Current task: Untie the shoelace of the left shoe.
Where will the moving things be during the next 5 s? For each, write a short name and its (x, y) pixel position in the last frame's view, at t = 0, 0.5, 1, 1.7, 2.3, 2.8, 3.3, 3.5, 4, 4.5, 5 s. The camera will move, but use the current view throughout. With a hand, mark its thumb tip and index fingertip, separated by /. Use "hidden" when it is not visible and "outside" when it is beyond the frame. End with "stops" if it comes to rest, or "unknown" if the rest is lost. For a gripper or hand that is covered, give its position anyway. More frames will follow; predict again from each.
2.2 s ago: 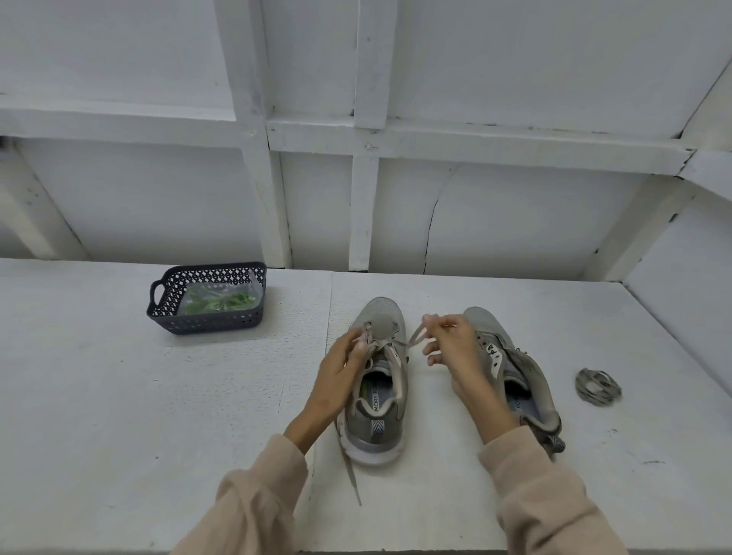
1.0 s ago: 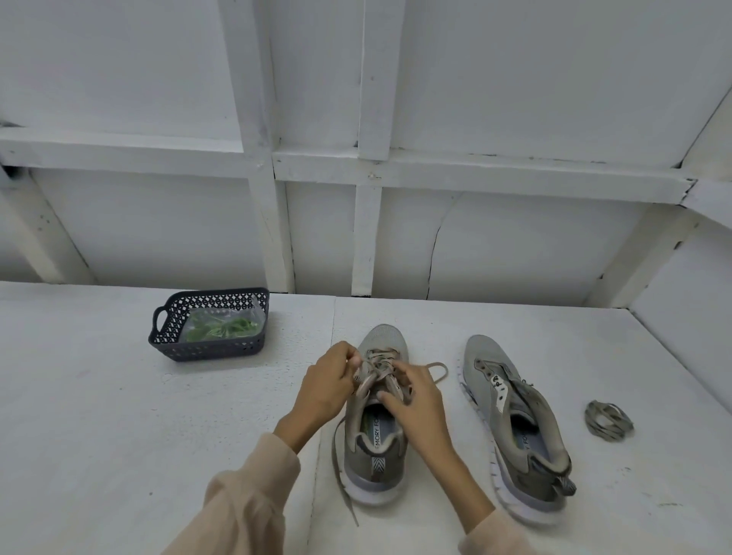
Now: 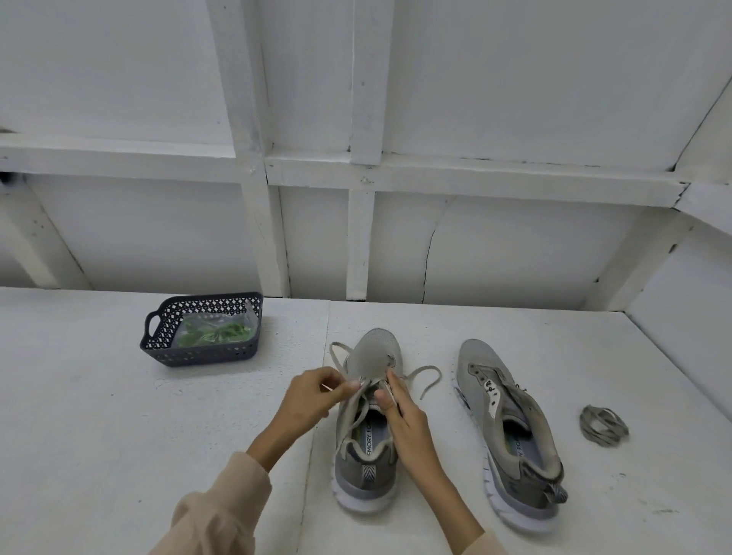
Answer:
grey shoelace: (368, 381) (370, 366) (374, 368) (374, 367) (375, 366) (370, 368) (374, 368) (377, 368) (377, 368) (390, 368) (387, 367)
left hand: (359, 380)/(348, 390) (333, 354)/(333, 364) (343, 369)/(341, 368) (362, 395)/(360, 373) stops
right hand: (375, 391)/(385, 367) (377, 388)/(387, 366) (398, 380)/(399, 380) (382, 377)/(382, 381) (387, 369)/(390, 372) (380, 375)/(380, 376) (386, 381)/(387, 382) (396, 359)/(397, 367) (389, 379)/(390, 379) (410, 354)/(409, 358) (399, 357)/(402, 360)

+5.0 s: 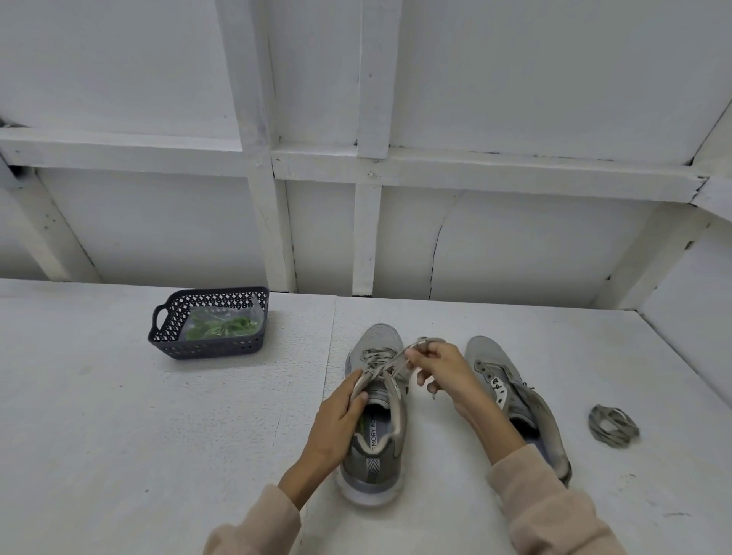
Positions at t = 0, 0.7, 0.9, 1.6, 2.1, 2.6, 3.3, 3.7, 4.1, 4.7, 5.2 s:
grey shoelace: (392, 363) (382, 364) (384, 372) (381, 362) (383, 363) (379, 368) (379, 363) stops
left hand: (366, 389)/(366, 368) (365, 370)/(363, 378) (366, 366)/(361, 371) (358, 343)/(351, 354) (370, 354)/(358, 370) (365, 360)/(353, 377) (371, 363)/(359, 381) (371, 361)/(359, 378) (330, 344)/(324, 343) (368, 384)/(367, 367) (368, 382)/(364, 365)
right hand: (405, 352)/(408, 356) (370, 394)/(394, 355) (371, 394)/(399, 358) (373, 392)/(404, 359) (373, 393)/(404, 360) (373, 393)/(403, 361) (373, 394)/(402, 362) (373, 394)/(401, 362) (395, 381)/(394, 383) (388, 370)/(389, 374) (394, 370)/(392, 374)

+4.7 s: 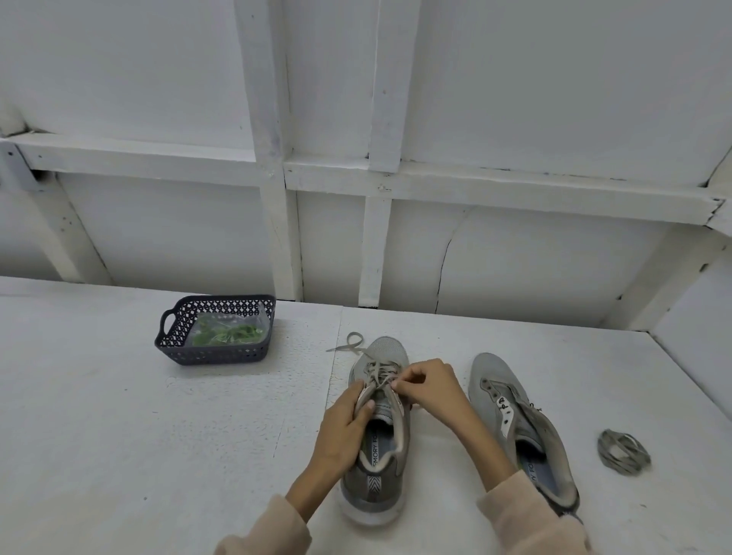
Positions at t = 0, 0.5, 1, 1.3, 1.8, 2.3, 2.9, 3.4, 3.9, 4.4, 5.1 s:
grey shoelace: (381, 374) (383, 374) (383, 373) (384, 374) (391, 377) (397, 375) (389, 375) (399, 376) stops
left hand: (372, 398)/(371, 381) (372, 397)/(369, 378) (368, 401)/(374, 384) (368, 400)/(372, 381) (369, 398)/(366, 378) (368, 398)/(367, 378) (369, 399)/(367, 377) (367, 400)/(366, 378) (368, 369)/(364, 377) (367, 374)/(362, 383) (364, 355)/(360, 362)
right hand: (393, 385)/(394, 389) (399, 385)/(397, 389) (396, 385)/(397, 387) (393, 382)/(397, 387) (406, 372)/(406, 378) (432, 346)/(429, 358) (395, 379)/(400, 387) (441, 350)/(436, 360) (372, 406)/(398, 378) (378, 409)/(402, 380) (379, 409)/(403, 379)

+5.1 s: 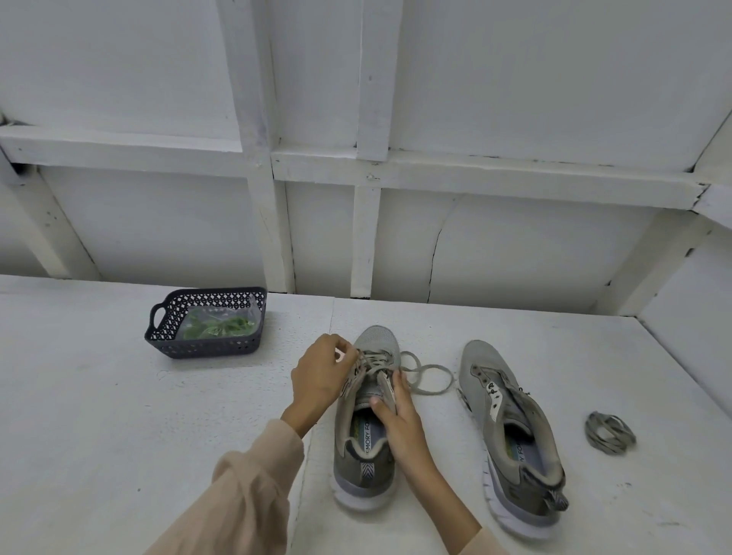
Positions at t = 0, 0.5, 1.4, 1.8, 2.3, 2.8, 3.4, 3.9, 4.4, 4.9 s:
left hand: (355, 344)/(351, 352) (351, 339)/(345, 353) (367, 363)/(357, 375) (365, 354)/(356, 368) (333, 338)/(334, 348) (367, 354)/(359, 371) (355, 361)/(338, 358) (360, 397)/(361, 362) (361, 396)/(360, 361) (360, 395)/(355, 362)
right hand: (371, 397)/(394, 367) (370, 397)/(395, 368) (369, 396)/(395, 366) (370, 397)/(394, 369) (370, 397)/(393, 367) (370, 398)/(393, 368) (391, 372)/(383, 370) (385, 357)/(389, 365) (389, 363)/(390, 371) (395, 353)/(395, 359)

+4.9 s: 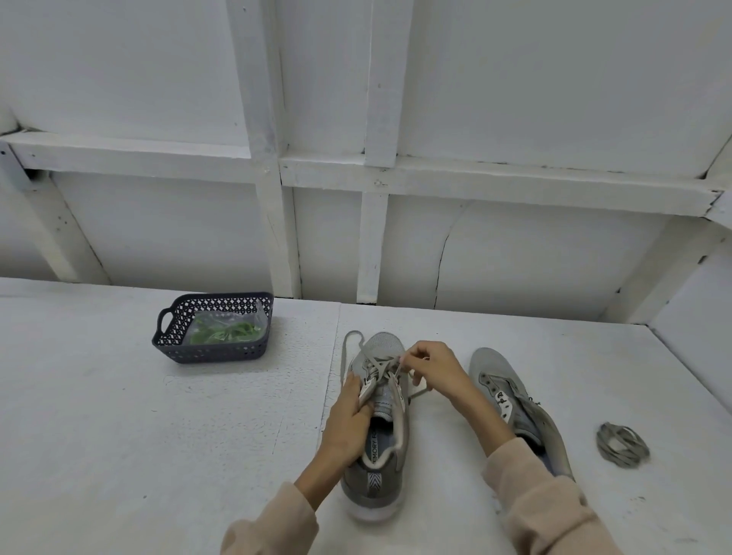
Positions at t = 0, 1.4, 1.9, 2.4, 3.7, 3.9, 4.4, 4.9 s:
grey shoelace: (388, 367) (390, 367) (395, 371) (404, 373) (398, 370) (399, 371) (398, 369) (391, 367)
left hand: (366, 403)/(362, 369) (366, 403)/(362, 368) (367, 402)/(361, 366) (367, 401)/(364, 369) (363, 350)/(357, 361) (370, 356)/(361, 369) (369, 359)/(360, 371) (351, 332)/(345, 347)
right hand: (402, 361)/(402, 367) (390, 376)/(395, 381) (407, 358)/(409, 363) (442, 341)/(434, 348) (379, 402)/(402, 373) stops

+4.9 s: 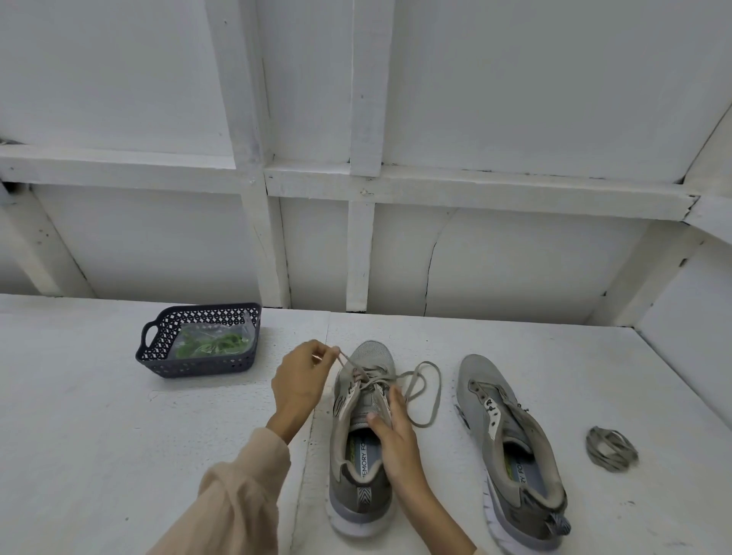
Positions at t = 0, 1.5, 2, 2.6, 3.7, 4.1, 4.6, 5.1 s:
left hand: (338, 342)/(333, 357) (358, 374)/(350, 388) (354, 361)/(347, 376) (368, 404)/(359, 381) (358, 401)/(351, 381) stops
right hand: (369, 414)/(390, 383) (367, 413)/(391, 382) (368, 413)/(391, 383) (386, 376)/(377, 385) (384, 379)/(386, 386) (374, 374)/(385, 378) (377, 377)/(380, 380) (382, 372)/(385, 376)

